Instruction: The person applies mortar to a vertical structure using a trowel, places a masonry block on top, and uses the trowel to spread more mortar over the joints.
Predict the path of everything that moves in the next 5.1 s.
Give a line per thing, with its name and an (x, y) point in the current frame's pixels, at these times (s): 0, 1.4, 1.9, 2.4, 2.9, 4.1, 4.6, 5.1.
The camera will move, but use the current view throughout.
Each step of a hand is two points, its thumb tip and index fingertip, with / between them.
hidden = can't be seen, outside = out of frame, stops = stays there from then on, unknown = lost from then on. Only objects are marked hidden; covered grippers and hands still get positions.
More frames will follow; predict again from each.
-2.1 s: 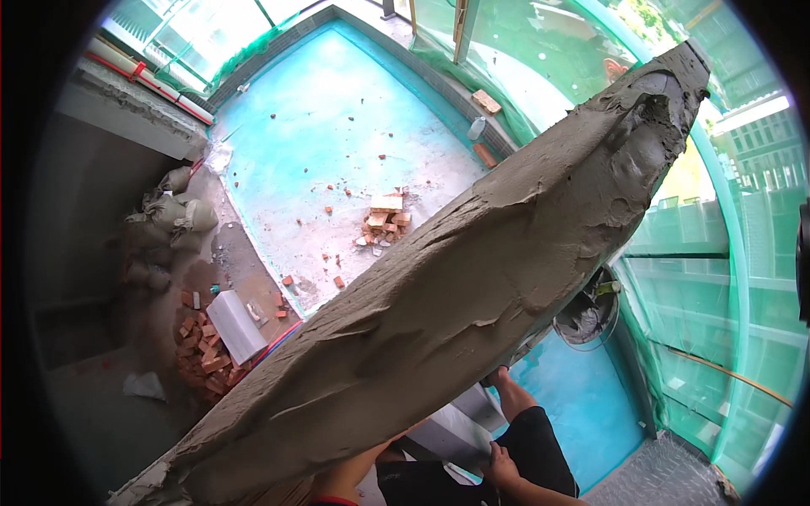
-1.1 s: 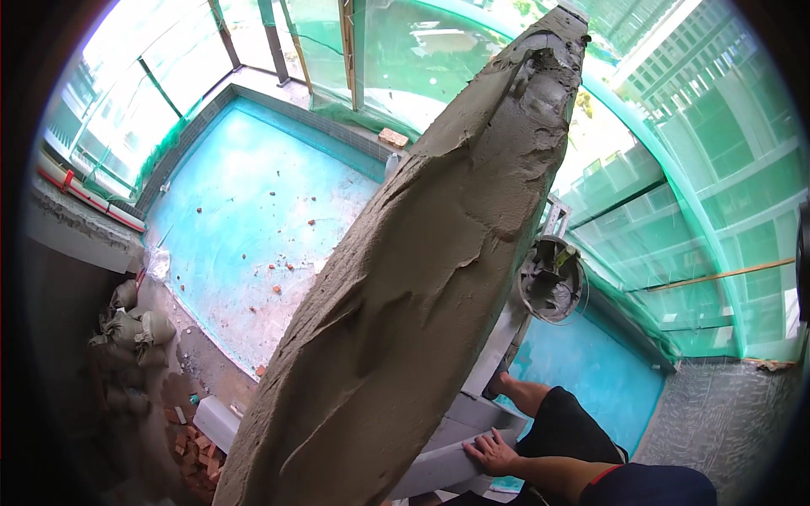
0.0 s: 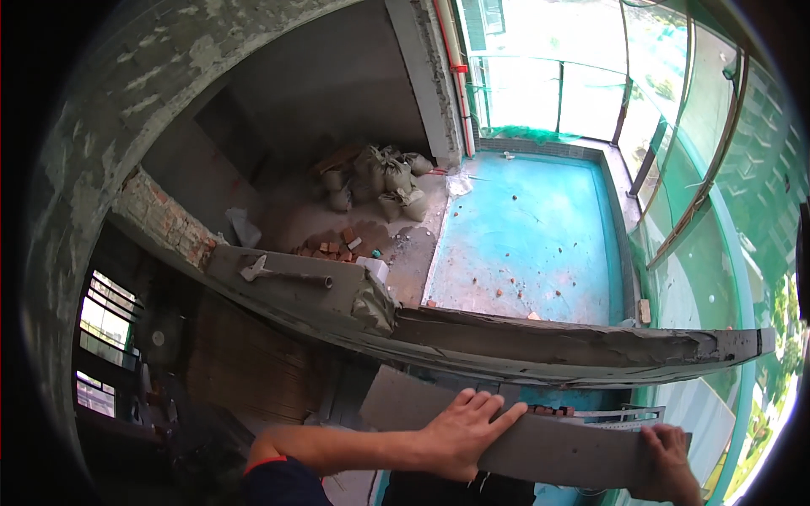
large gray masonry block: (529, 440) (538, 308) (532, 313) (533, 317) (536, 305) stops
long-handled masonry trowel: (278, 275) (278, 275) (278, 275) (278, 275) (278, 275) (318, 268) (600, 311) (629, 333)
left hand: (485, 463)/(520, 405) (461, 338)/(497, 271) (457, 336)/(493, 271) (447, 339)/(486, 272) (437, 318)/(450, 236) (338, 302)/(360, 292) (507, 352)/(528, 290) (481, 341)/(495, 269)
right hand: (637, 485)/(648, 430) (645, 355)/(628, 282) (640, 350)/(622, 281) (627, 355)/(614, 287) (638, 338)/(662, 291) (506, 411)/(472, 394) (552, 425)/(557, 402) (595, 419)/(620, 386)

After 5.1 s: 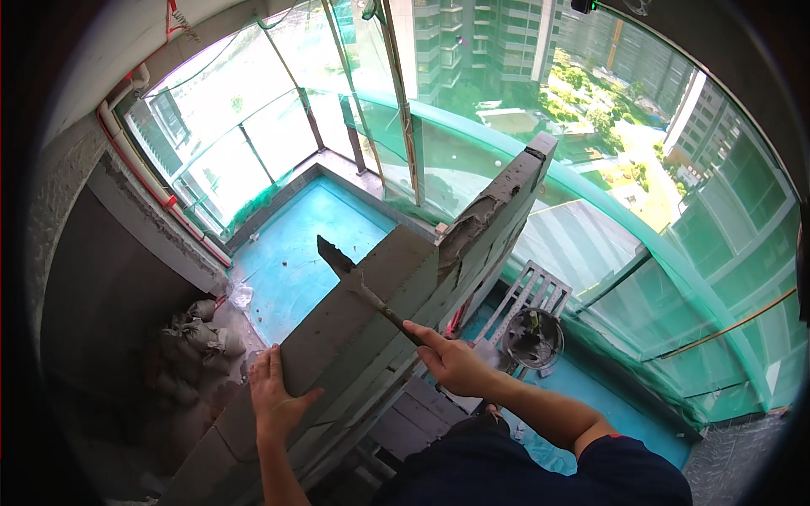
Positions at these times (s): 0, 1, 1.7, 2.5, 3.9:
long-handled masonry trowel: (367, 293) (382, 274) (385, 237) (414, 250) (483, 293)
left hand: (316, 394)/(270, 348) (332, 377)/(273, 354) (324, 389)/(266, 364) (313, 391)/(262, 363) outside
right hand: (422, 355)/(408, 322) (454, 317)/(436, 299) (453, 313)/(444, 285) (465, 312)/(461, 293) (510, 281)/(509, 270)

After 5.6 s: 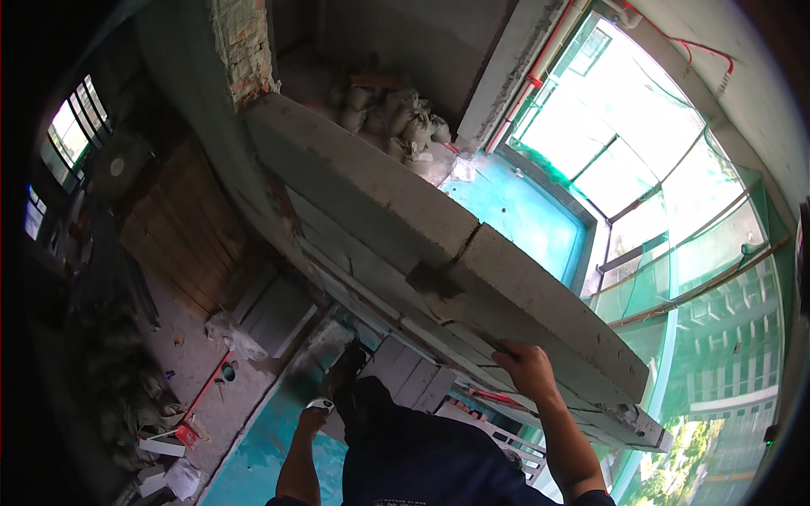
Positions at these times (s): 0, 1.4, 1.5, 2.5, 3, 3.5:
long-handled masonry trowel: (466, 321) (490, 491) (487, 497) (632, 450) (638, 414) (641, 362)
left hand: (326, 413)/(321, 415) (579, 321)/(567, 317) (579, 317)/(567, 313) (580, 336)/(572, 338) (571, 324)/(574, 311) unknown
right hand: (497, 355)/(499, 347) outside outside (616, 481)/(624, 476) unknown

